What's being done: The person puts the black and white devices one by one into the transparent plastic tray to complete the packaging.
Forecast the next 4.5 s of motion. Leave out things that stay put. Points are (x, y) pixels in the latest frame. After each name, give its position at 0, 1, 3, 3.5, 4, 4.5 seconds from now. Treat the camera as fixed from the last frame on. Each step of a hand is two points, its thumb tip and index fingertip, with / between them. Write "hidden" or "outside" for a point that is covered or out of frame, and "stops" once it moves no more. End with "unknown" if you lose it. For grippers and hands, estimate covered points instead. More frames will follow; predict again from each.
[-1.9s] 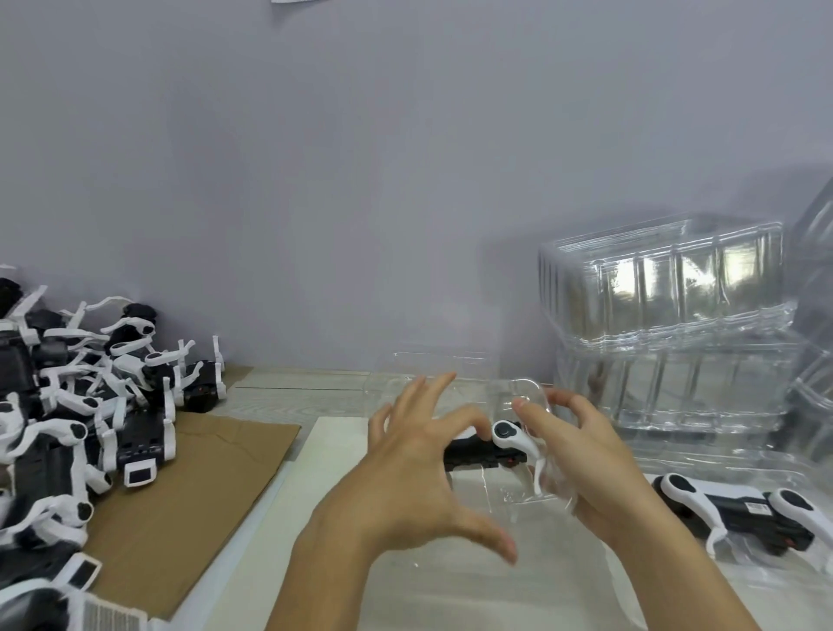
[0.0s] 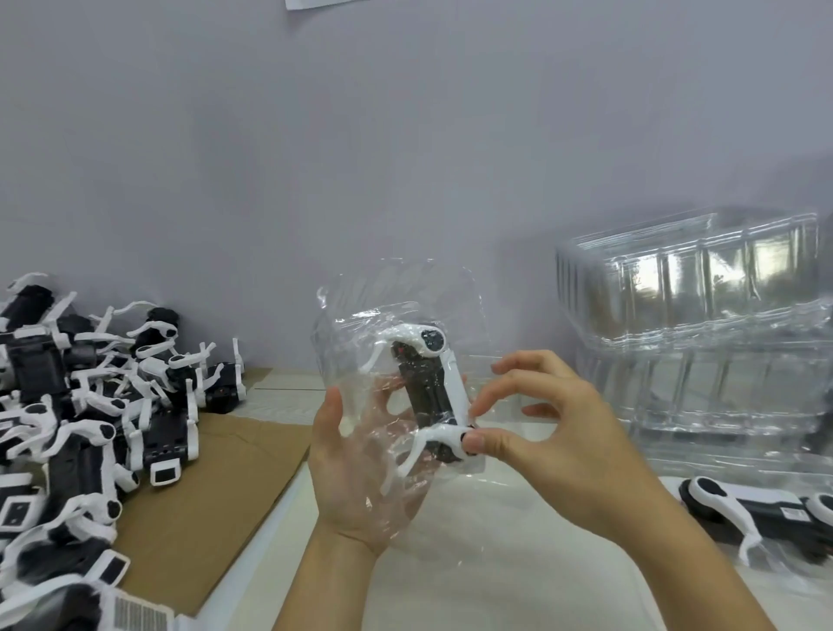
black and white robot dog toy: (427, 388) (480, 477) (682, 508) stops
clear plastic tray: (397, 397) (481, 511) (690, 537) stops
clear plastic tray: (460, 377) (460, 377) (467, 397) (448, 413) (404, 497) (424, 533)
left hand: (347, 379)/(406, 364) (516, 545)/(491, 467) (534, 404)/(527, 384) (451, 407)/(453, 393) (439, 546)/(439, 522) (301, 409)/(299, 394)
right hand: (453, 443)/(468, 415) outside (421, 543)/(384, 531) (475, 565)/(439, 556) (496, 528)/(495, 531) (487, 537)/(458, 551)

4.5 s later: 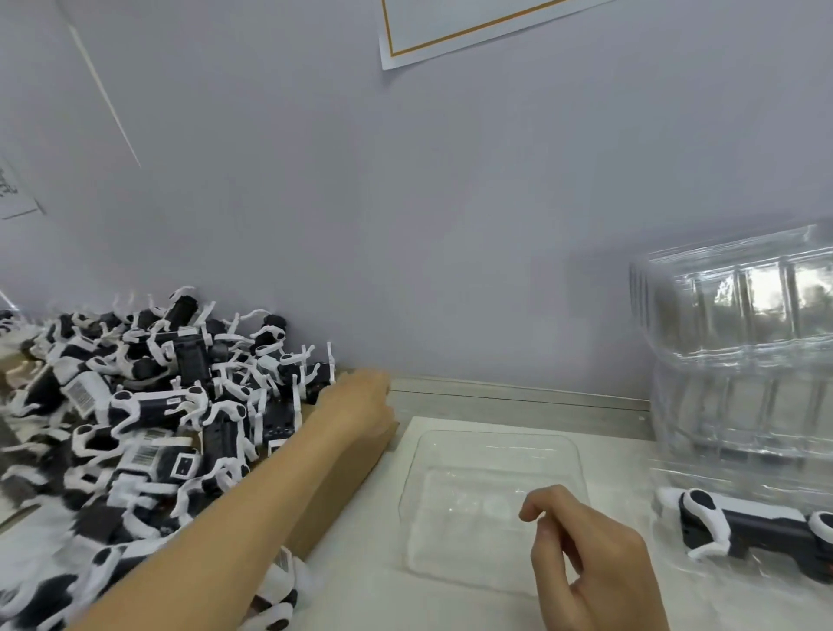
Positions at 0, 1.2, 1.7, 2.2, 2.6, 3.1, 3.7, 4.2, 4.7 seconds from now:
black and white robot dog toy: (277, 416) (453, 392) (470, 393) (499, 386) (492, 407) (509, 393) (502, 462) (503, 474) (510, 478)
clear plastic tray: (488, 507) (488, 507) (488, 507) (488, 507) (488, 507) (518, 516) stops
left hand: (385, 404)/(383, 391) (421, 421)/(428, 400) (443, 432)/(462, 400) (453, 389)/(458, 355) (459, 388)/(465, 371) (457, 450)/(466, 425) stops
right hand: (547, 522)/(521, 532) (560, 512)/(531, 519) (495, 422)/(476, 364) (521, 415)/(525, 385) (502, 436)/(501, 400) (531, 414)/(519, 395) (523, 466)/(516, 453) (519, 475)/(509, 459) (555, 475)/(547, 457)

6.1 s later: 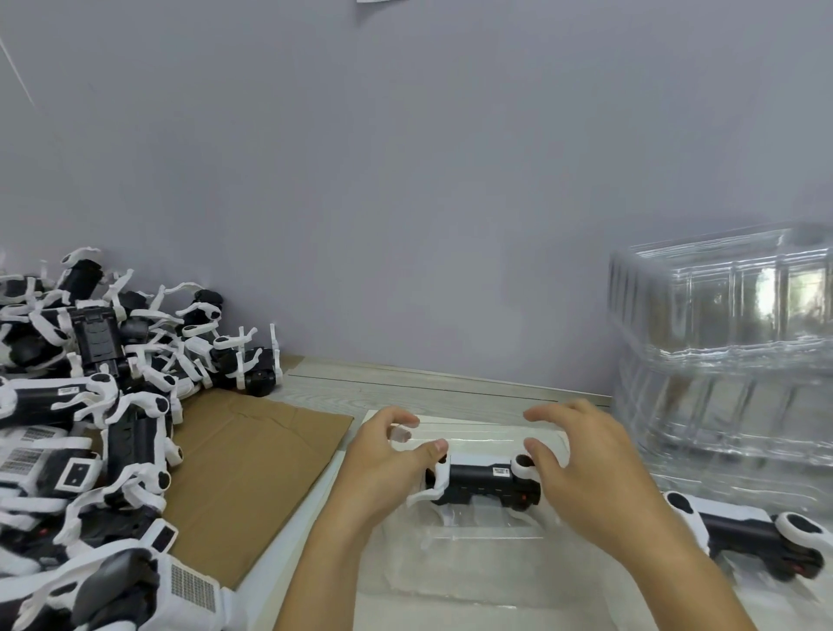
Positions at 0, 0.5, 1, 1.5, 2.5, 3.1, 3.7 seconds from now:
black and white robot dog toy: (482, 483) (482, 488) (475, 489) (489, 489) (490, 485) (496, 486) (498, 418)
clear plastic tray: (488, 518) (491, 521) (489, 523) (489, 523) (489, 523) (489, 516) (506, 435)
left hand: (441, 434)/(423, 416) (414, 433)/(426, 434) (418, 429)/(429, 434) (566, 466)/(567, 446) (565, 499)/(552, 459) (515, 564)/(497, 453) (522, 513)/(498, 372)
right hand: (528, 432)/(517, 405) (433, 475)/(432, 501) (437, 482)/(431, 457) (560, 473)/(554, 446) (556, 475)/(561, 452) (548, 454)/(536, 430) (542, 390)/(566, 358)

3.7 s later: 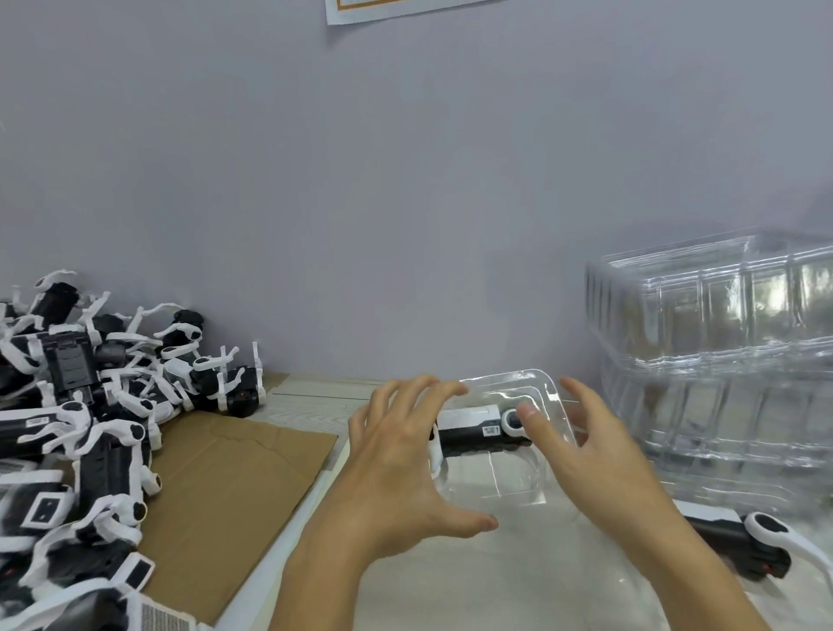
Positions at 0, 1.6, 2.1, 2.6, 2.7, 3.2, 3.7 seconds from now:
black and white robot dog toy: (479, 433) hidden (435, 368) (455, 362) (464, 362) (417, 378) hidden
clear plastic tray: (488, 449) hidden (413, 387) (433, 378) (441, 362) (443, 385) hidden
right hand: (521, 403)/(546, 369) (555, 381)/(521, 343) (476, 407)/(481, 335) (507, 402)/(499, 340) (513, 404)/(505, 348) (463, 584)/(422, 622) unknown

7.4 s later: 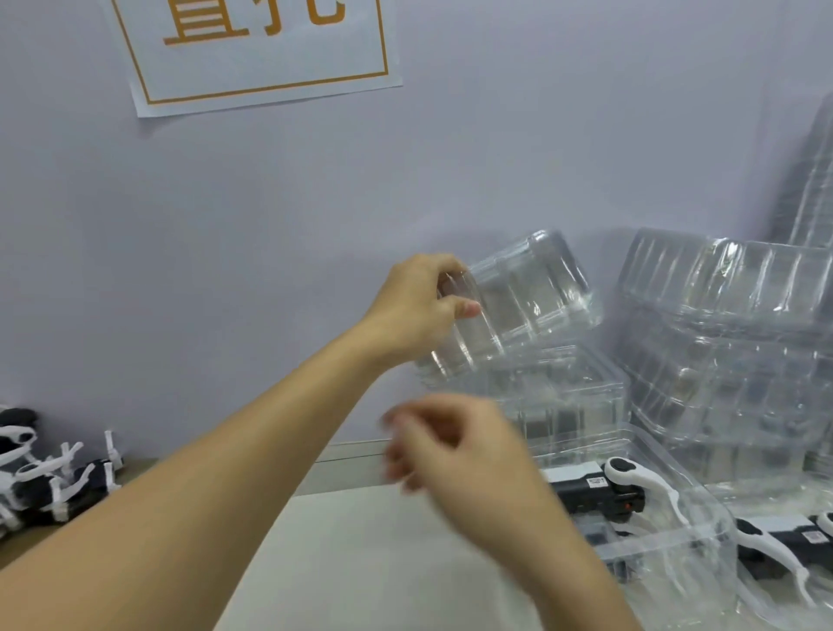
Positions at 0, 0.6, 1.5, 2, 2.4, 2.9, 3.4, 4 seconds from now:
stack of clear plastic trays: hidden (501, 271) (539, 286) (558, 324) (551, 330) (494, 346) stops
clear plastic tray: hidden hidden (439, 201) (309, 471) (329, 536) (317, 569) stops

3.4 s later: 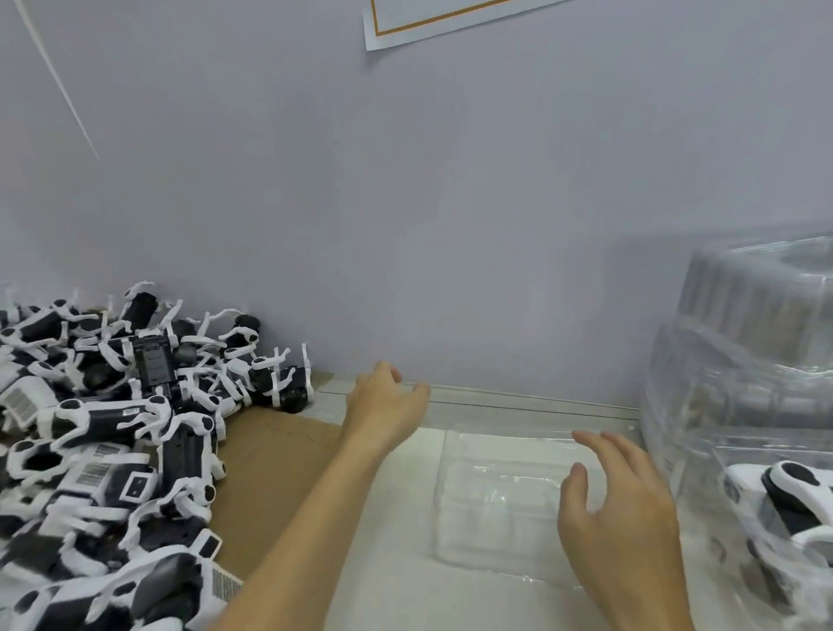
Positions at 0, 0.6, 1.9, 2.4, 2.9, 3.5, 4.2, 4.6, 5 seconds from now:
clear plastic tray: (514, 507) (514, 507) (524, 462) (526, 483) (514, 516) (514, 516) (517, 527) (491, 530) (501, 538)
black and white robot dog toy: (288, 388) (289, 382) (423, 494) (406, 509) (437, 394) (554, 414) (561, 412) (487, 425) (483, 453)
left hand: (416, 382)/(399, 379) (310, 384)/(312, 377) (377, 477)/(398, 455) (414, 499)/(406, 482) (432, 402)/(435, 398) (511, 394)/(558, 398) (463, 481)/(449, 430) (436, 480)/(427, 427) (435, 480)/(428, 427)
right hand: (573, 475)/(563, 435) (571, 472)/(558, 434) (615, 467)/(613, 408) (620, 484)/(612, 421) (572, 453)/(562, 420) (540, 425)/(529, 430) (546, 413)/(543, 414) (497, 443)/(487, 431) (508, 467)/(484, 448)

